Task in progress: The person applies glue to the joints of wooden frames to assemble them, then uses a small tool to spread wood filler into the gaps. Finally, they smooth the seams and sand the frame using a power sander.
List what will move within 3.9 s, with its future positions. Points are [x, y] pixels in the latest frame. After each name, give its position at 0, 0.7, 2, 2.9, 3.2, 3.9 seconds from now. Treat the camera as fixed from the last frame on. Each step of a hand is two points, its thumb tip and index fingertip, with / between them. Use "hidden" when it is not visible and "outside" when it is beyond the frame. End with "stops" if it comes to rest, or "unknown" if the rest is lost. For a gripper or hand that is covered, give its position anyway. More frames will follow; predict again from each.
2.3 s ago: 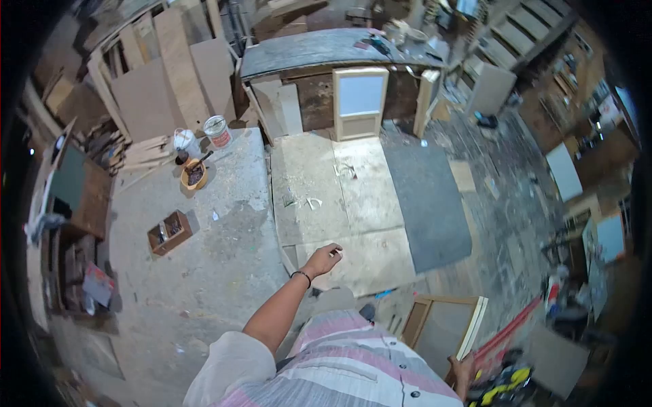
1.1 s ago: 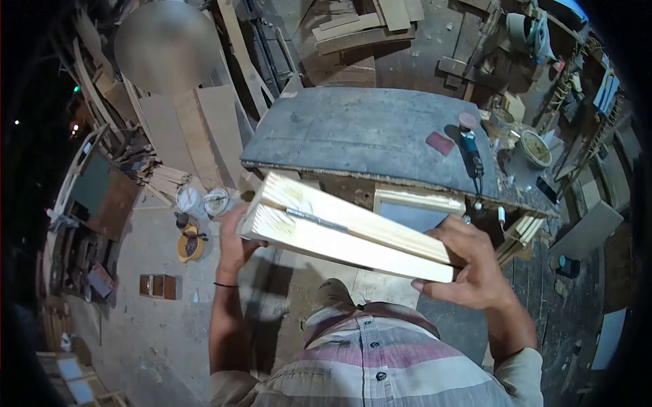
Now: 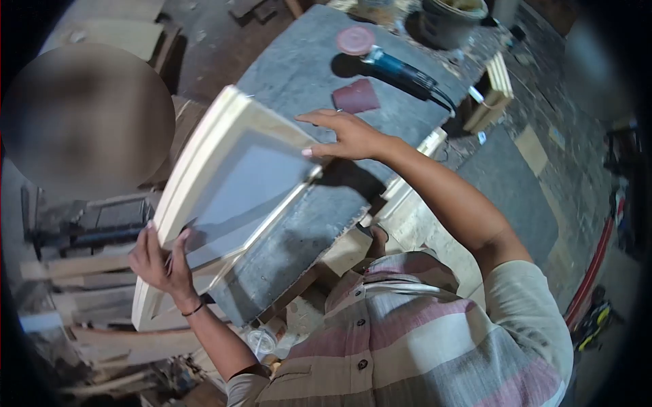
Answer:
hinged wooden frame with panels: [224, 198] [189, 203] [223, 208] [217, 240] [213, 237] [208, 234]
left hand: [183, 231]/[152, 222] [176, 221]/[144, 217] [184, 235]/[151, 227] [211, 282]/[164, 275] [198, 301]/[161, 299] [168, 333]/[152, 334]
right hand: [308, 155]/[300, 118] [477, 310]/[475, 312] [456, 227]/[456, 230] [174, 274]/[158, 254] [181, 273]/[172, 257] [176, 272]/[173, 248]

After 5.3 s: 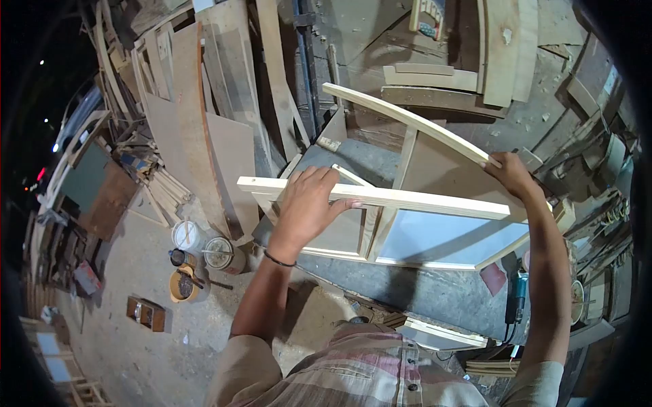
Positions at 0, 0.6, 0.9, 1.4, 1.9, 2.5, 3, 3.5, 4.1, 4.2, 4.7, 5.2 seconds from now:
hinged wooden frame with panels: [397, 209] [417, 204] [421, 201] [424, 208] [411, 210] [411, 210] [411, 210] [411, 210] [394, 209] [395, 206] [396, 200] [403, 200]
left hand: [356, 204]/[335, 182] [363, 208]/[371, 181] [365, 211]/[361, 192] [371, 242]/[359, 209] [363, 351]/[358, 345] outside outside [331, 395]/[319, 395] [242, 195]/[243, 184] [247, 190]/[244, 178] stops
right hand: [483, 164]/[493, 168] [534, 281]/[529, 279] [513, 313]/[507, 316] [546, 342]/[542, 345] [585, 316]/[583, 315] [551, 246]/[554, 245] [542, 237]/[542, 239] [569, 230]/[570, 228] [347, 143]/[348, 138] [289, 160]/[289, 154] [252, 178]/[252, 174] [252, 182]/[251, 176]

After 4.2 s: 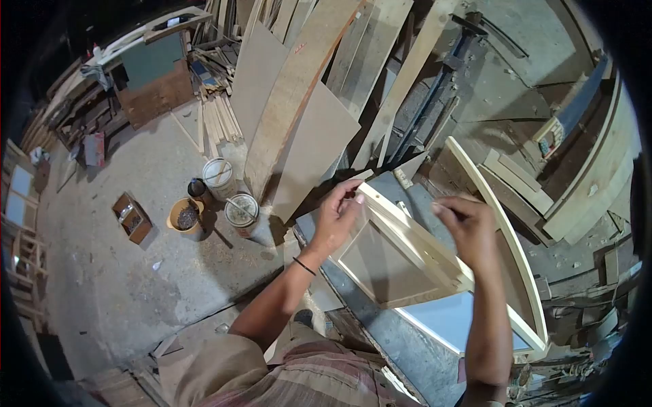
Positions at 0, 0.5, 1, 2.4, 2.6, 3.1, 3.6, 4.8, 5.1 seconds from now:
hinged wooden frame with panels: [448, 277] [452, 273] [458, 276] stops
left hand: [361, 198]/[360, 183] [361, 198]/[361, 182] [360, 200]/[362, 182] [361, 211]/[368, 190] [359, 219]/[369, 199] [361, 211]/[371, 191] [359, 211]/[372, 191] [359, 213]/[375, 188] [359, 214]/[367, 190]
right hand: [437, 210]/[437, 203] [381, 195]/[381, 189] [381, 200]/[381, 192] [384, 217]/[388, 196] [380, 218]/[384, 195] [382, 220]/[383, 196] [381, 219]/[383, 196] [381, 231]/[387, 204] [377, 227]/[381, 200]

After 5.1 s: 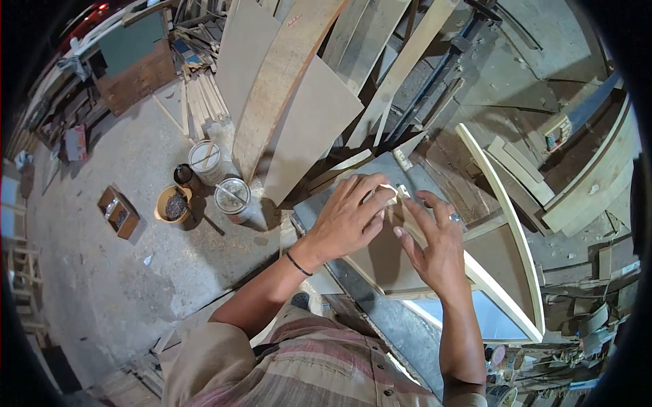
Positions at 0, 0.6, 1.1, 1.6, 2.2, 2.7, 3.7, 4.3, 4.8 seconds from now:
hinged wooden frame with panels: [467, 271] [474, 272] [478, 271] [481, 287] [470, 286] [443, 294] [446, 290] [445, 278] [474, 269]
tin can of sawdust filler: hidden hidden hidden [559, 361] [525, 357] [509, 358] [448, 367] stops
left hand: [378, 217]/[389, 192] [378, 221]/[394, 199] [376, 216]/[389, 189] [371, 211]/[389, 191] [373, 209]/[383, 188] [393, 226]/[398, 192] [399, 222]/[406, 193] [362, 211]/[370, 181] [373, 215]/[394, 189]
right hand: [399, 233]/[404, 204] [410, 235]/[416, 204] [407, 231]/[406, 203] [483, 265]/[501, 239] [528, 363]/[531, 366] [505, 356]/[508, 358] [459, 385]/[461, 382] [447, 365]/[446, 364] [477, 368]/[478, 371]

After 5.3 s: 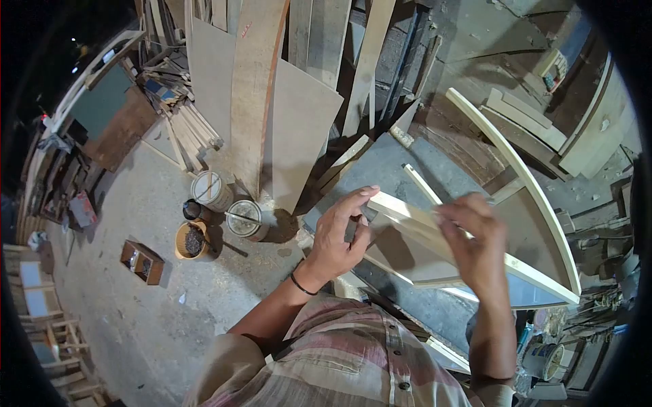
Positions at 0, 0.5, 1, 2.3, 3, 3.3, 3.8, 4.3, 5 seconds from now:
hinged wooden frame with panels: [479, 249] [472, 243] [470, 244] [513, 268] [497, 258] [494, 259] [517, 270] [499, 254] [470, 237]
small white glue bottle: hidden hidden hidden hidden [542, 335] hidden hidden hidden [474, 209]
left hand: [362, 220]/[367, 191] [359, 218]/[368, 193] [361, 221]/[368, 197] [369, 219]/[372, 197] [377, 220]/[371, 186] [370, 230]/[375, 200] [384, 249]/[414, 215] [376, 226]/[391, 178] [367, 219]/[392, 195]
right hand: [441, 223]/[441, 212] [402, 209]/[400, 198] [396, 229]/[392, 197] [549, 331]/[557, 324] [532, 339]/[537, 340] [532, 331]/[536, 335] [556, 331]/[556, 337] [591, 293]/[591, 289] [465, 216]/[466, 206]

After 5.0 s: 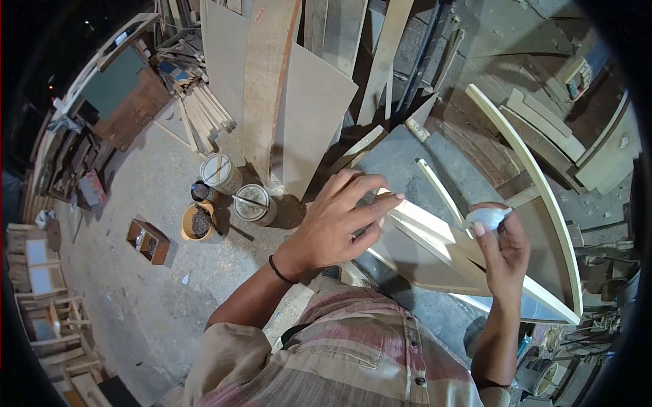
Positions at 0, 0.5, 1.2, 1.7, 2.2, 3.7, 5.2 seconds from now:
small white glue bottle: [487, 218] [487, 219] [486, 220] [485, 220] hidden [447, 211] [451, 208]
left hand: [372, 219]/[400, 195] [373, 227]/[394, 205] [382, 228]/[409, 193] [384, 237]/[408, 192] [382, 238]/[407, 197] [304, 273]/[302, 271] [302, 272]/[300, 270]

